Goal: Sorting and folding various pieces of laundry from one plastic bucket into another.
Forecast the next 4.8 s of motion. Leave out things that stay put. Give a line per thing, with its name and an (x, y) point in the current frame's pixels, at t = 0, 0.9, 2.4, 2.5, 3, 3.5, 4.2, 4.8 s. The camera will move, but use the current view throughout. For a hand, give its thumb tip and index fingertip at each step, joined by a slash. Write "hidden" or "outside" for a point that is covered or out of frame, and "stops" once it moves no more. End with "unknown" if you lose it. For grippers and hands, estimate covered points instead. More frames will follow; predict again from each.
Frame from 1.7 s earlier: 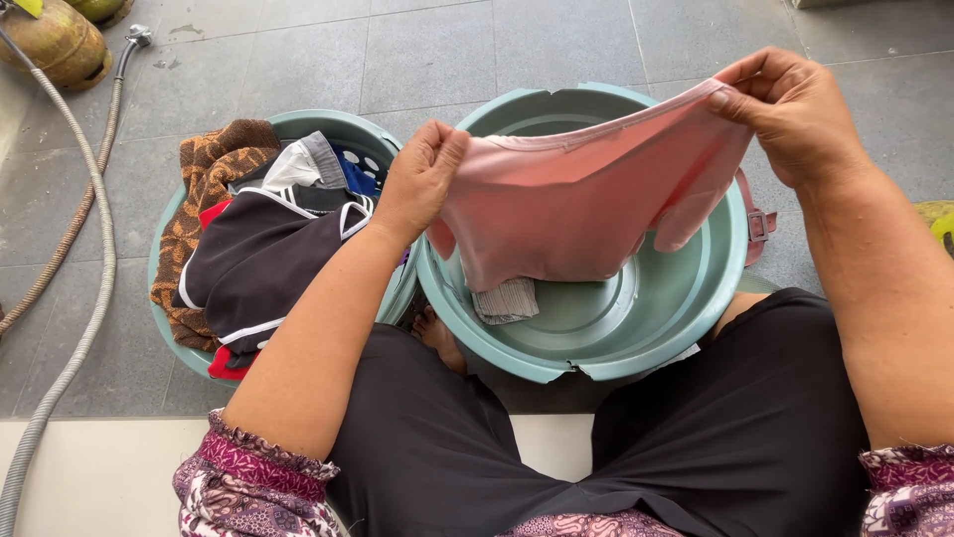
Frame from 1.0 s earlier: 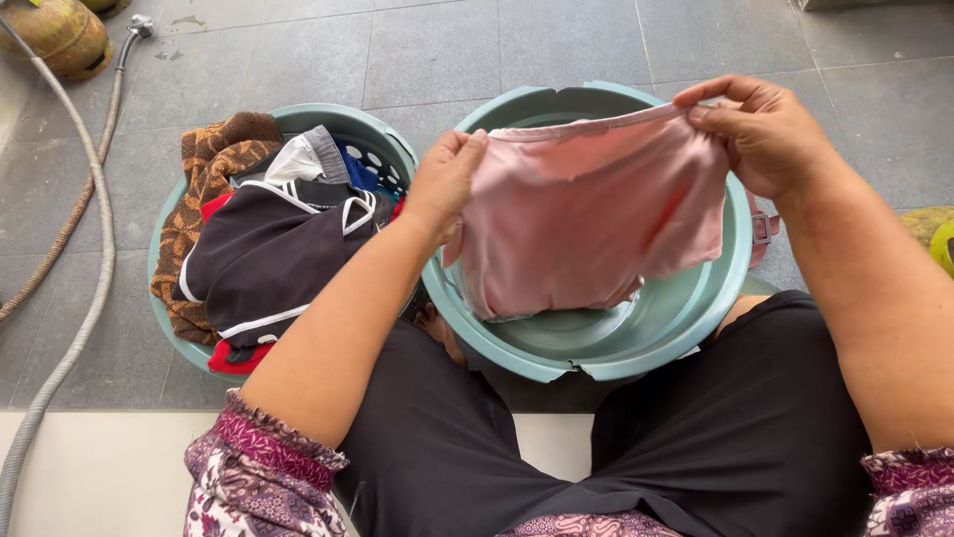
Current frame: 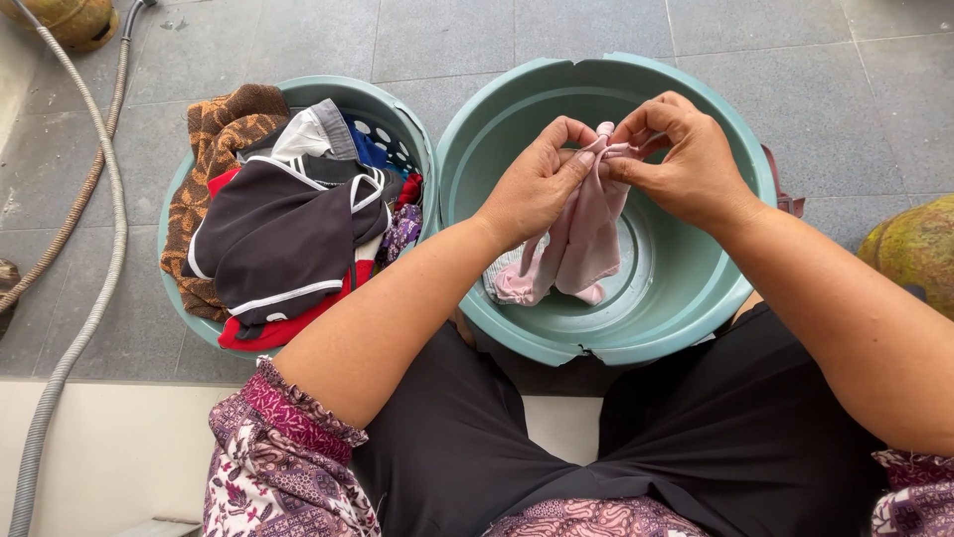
pink shirt: (578, 227) (578, 231) (625, 213) (621, 217) (639, 195) (626, 150) (630, 128) (644, 169)
left hand: (590, 155)/(597, 151) (586, 166)/(600, 160) (610, 214)/(586, 188) (602, 218)/(584, 195) (566, 203)/(567, 192) (510, 142)/(531, 121) (514, 135)/(524, 123) (552, 203)/(548, 208)
right hand: (603, 170)/(618, 151) (604, 174)/(609, 151) (626, 138)/(657, 123) (626, 147)/(656, 129) (694, 93)/(728, 75) (723, 81)/(734, 43) (770, 39)/(767, 43) (750, 68)/(736, 73)

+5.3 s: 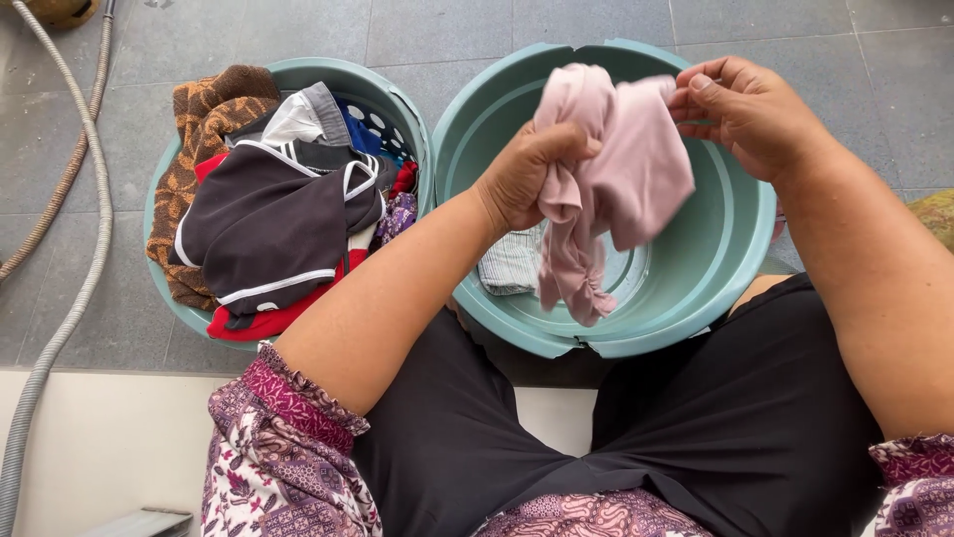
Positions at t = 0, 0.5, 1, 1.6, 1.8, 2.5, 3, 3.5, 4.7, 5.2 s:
pink shirt: (608, 172) (581, 126) (609, 155) (618, 129) (622, 149) (606, 161) (583, 171) (583, 163) (590, 180) (586, 184)
left hand: (583, 145)/(609, 116) (543, 101)/(563, 101) (499, 110)/(530, 130) (526, 145)/(493, 110) (519, 145)/(489, 119) (511, 154)/(484, 117) (495, 142)/(484, 102) (508, 153)/(487, 105) (509, 162)/(522, 136) (509, 155)/(513, 146)
right hand: (694, 83)/(683, 81) (660, 162)/(620, 160) (726, 60)/(699, 62) (750, 42)/(719, 38) (734, 53)/(711, 50) (709, 84)/(711, 80) (695, 128)/(695, 111) (681, 130)/(676, 120) (673, 146)/(667, 104) (667, 147)/(660, 119)

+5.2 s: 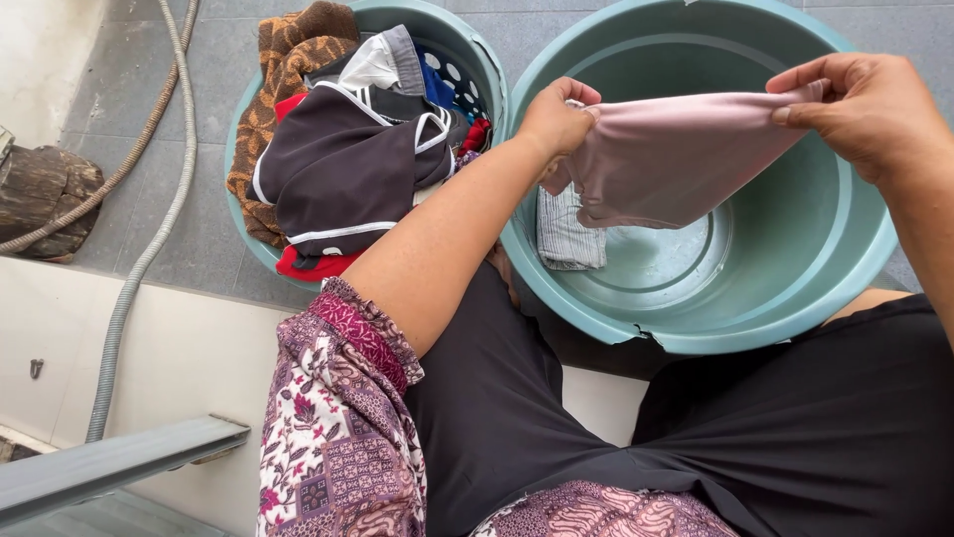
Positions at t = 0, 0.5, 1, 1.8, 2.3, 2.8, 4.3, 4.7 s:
pink shirt: (674, 155) (679, 146) (684, 146) (683, 149) (695, 152) (699, 146) (645, 164) (672, 189)
left hand: (590, 114)/(595, 105) (596, 118)/(600, 86) (596, 129)/(603, 105) (598, 122)/(589, 114) (615, 135)/(608, 116) (614, 146)/(636, 142) (638, 149)/(672, 103) (662, 150)/(709, 124)
right hand: (782, 119)/(779, 85) (794, 123)/(794, 68) (793, 105)/(798, 69) (794, 99)/(802, 83) (817, 85)/(828, 77) (838, 70)/(855, 74) (687, 151)/(712, 97) (696, 190)/(679, 143)

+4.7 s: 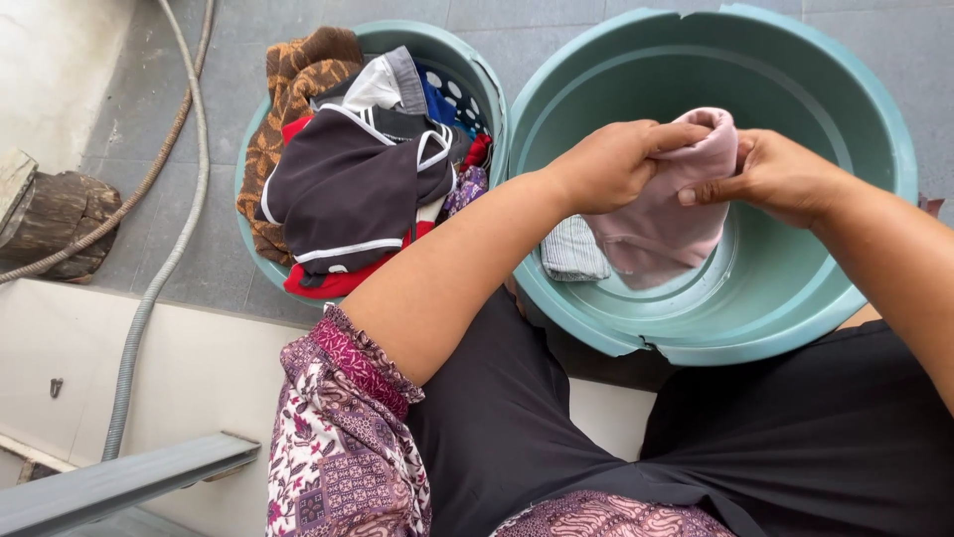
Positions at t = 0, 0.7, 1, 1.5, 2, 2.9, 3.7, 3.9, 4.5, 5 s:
pink shirt: (671, 201) (681, 138) (687, 124) (666, 130) (653, 148) (661, 139) (650, 144) (651, 146) (659, 146) (664, 161)
left hand: (658, 164)/(704, 138) (572, 62)/(654, 131) (675, 123)/(672, 135) (648, 106)/(634, 114) (633, 98)/(638, 127) (616, 93)/(632, 117) (607, 86)/(625, 112) (608, 83)/(635, 112) (621, 96)/(641, 115) (613, 100)/(621, 119)
right hand: (695, 203)/(677, 157) (751, 106)/(726, 110) (747, 98)/(727, 103) (715, 115)/(717, 99) (710, 135)/(706, 81) (710, 163)/(703, 99) (691, 163)/(700, 94) (694, 168)/(706, 93) (701, 163)/(709, 95) (719, 153)/(722, 120)

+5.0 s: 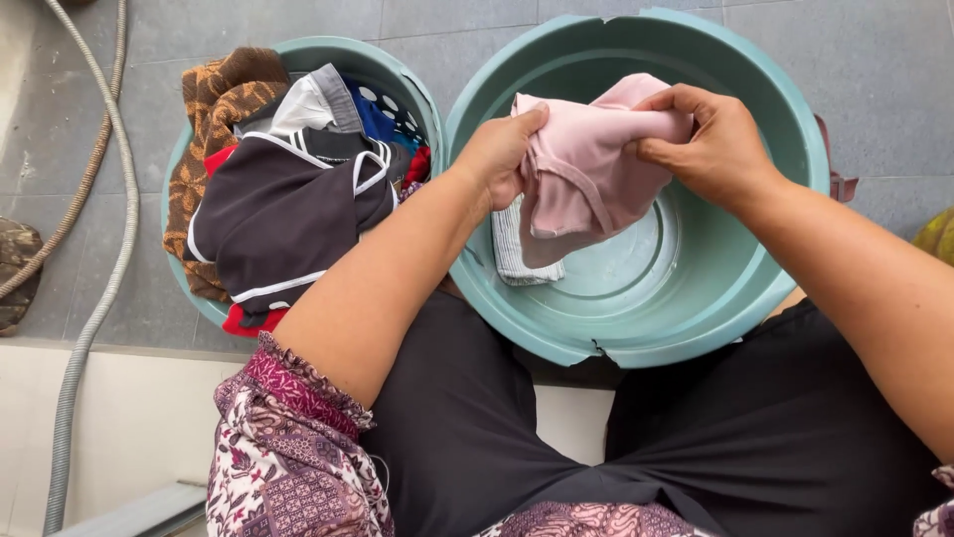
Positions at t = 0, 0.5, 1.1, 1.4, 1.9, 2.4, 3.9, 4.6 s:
pink shirt: (593, 164) (599, 160) (601, 193) (591, 179) (606, 193) (588, 192) (611, 210) (640, 181)
left hand: (537, 111)/(550, 127) (544, 99)/(510, 97) (607, 187)/(598, 115) (592, 167)/(589, 111) (618, 193)/(594, 145) (597, 164)/(599, 135) (527, 200)/(569, 186) (585, 181)/(650, 152)
right hand: (641, 153)/(640, 121) (630, 150)/(630, 119) (610, 177)/(630, 119) (613, 188)/(611, 148) (606, 161)/(615, 139) (607, 191)/(611, 154) (649, 201)/(635, 191) (649, 139)/(648, 122)

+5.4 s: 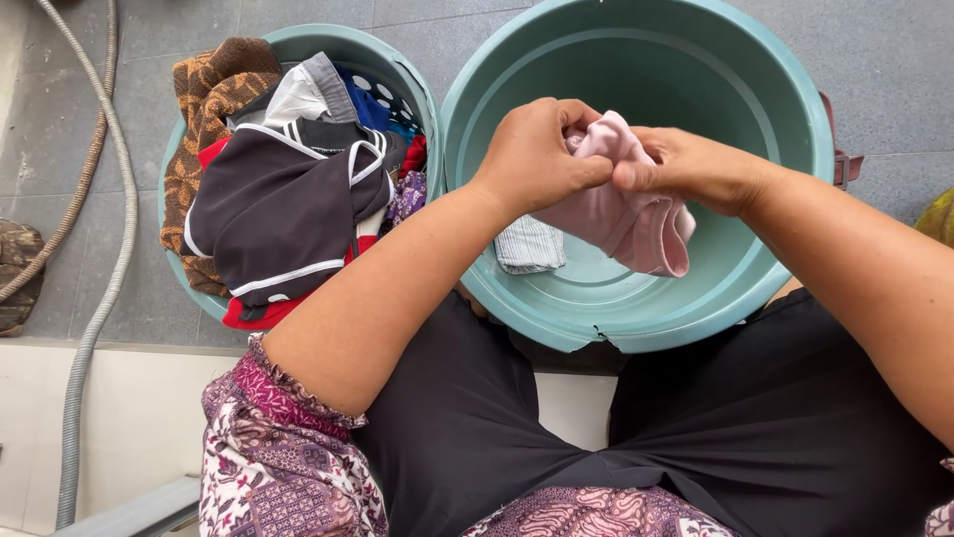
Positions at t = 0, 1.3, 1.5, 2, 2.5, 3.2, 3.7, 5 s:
pink shirt: (626, 201) (593, 163) (589, 169) (566, 190) (568, 191) (539, 167) (518, 165) (518, 165)
left hand: (599, 169)/(596, 132) (561, 141)/(557, 119) (565, 156)/(543, 124) (505, 159)/(496, 123) (475, 163)/(473, 135) (480, 192)/(483, 173) (382, 135)/(385, 119) (418, 152)/(415, 165)
right hand: (623, 179)/(597, 164) (615, 164)/(600, 158) (603, 172)/(595, 168) (576, 186)/(577, 179) (567, 183)/(583, 187) (514, 217)/(520, 199) (499, 109)/(498, 101) (444, 230)/(433, 219)

